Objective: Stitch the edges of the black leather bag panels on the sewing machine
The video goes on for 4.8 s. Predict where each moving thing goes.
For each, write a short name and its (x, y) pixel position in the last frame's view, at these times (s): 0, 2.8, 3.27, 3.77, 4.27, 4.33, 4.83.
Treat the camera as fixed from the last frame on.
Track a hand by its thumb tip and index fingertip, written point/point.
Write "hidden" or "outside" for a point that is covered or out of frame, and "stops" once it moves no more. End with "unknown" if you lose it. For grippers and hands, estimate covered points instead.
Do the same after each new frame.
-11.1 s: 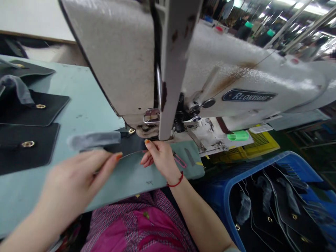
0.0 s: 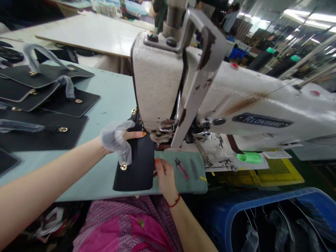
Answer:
black leather bag panel with wrapped handle: (136, 155) (145, 152) (146, 153) (145, 150) (144, 148) stops
right hand: (156, 159)/(149, 166) (165, 144)/(166, 150) (164, 144)/(166, 152) (165, 143)/(164, 149) (164, 145)/(163, 154) (163, 145)/(163, 156) (159, 147)/(162, 161)

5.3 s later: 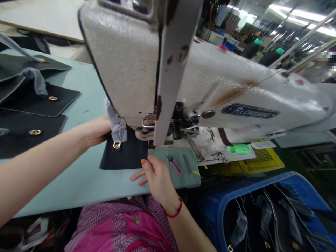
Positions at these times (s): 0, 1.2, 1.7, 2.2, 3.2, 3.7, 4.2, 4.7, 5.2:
black leather bag panel with wrapped handle: (127, 140) (127, 145) (127, 147) (125, 141) (117, 129) (111, 144) (105, 158) (108, 154) (99, 158)
left hand: (129, 118)/(130, 120) (134, 162)/(131, 175) (140, 162)/(137, 175) (141, 149)/(143, 158) (142, 136)/(131, 147) unknown
right hand: (142, 158)/(135, 159) (143, 163)/(140, 174) (145, 162)/(143, 172) (145, 150)/(142, 159) (148, 167)/(145, 169) (149, 167)/(146, 168) (151, 165)/(147, 168) (137, 143)/(142, 159) (142, 146)/(150, 161)

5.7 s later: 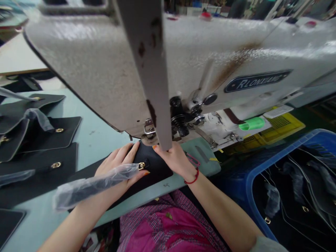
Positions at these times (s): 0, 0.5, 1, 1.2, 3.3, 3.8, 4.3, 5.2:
black leather bag panel with wrapped handle: (116, 175) (114, 177) (108, 177) (107, 177) (99, 169) (98, 165) (97, 162) (110, 181)
right hand: (154, 145)/(166, 156) (165, 164)/(173, 175) (164, 166)/(167, 178) (163, 166)/(166, 178) (157, 145)/(156, 160) (161, 174)/(161, 184) (161, 175)/(161, 184) (165, 176)/(167, 185)

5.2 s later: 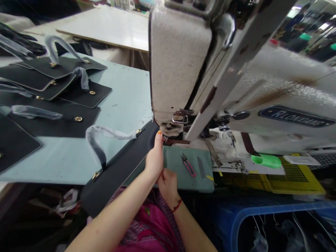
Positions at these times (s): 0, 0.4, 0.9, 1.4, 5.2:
black leather bag panel with wrapped handle: (118, 149) (122, 163) (117, 171) (138, 183) (153, 101)
right hand: (159, 171)/(157, 180) (161, 163)/(157, 159) (155, 138)/(152, 151) (160, 141)/(162, 156) (125, 179)/(129, 175)

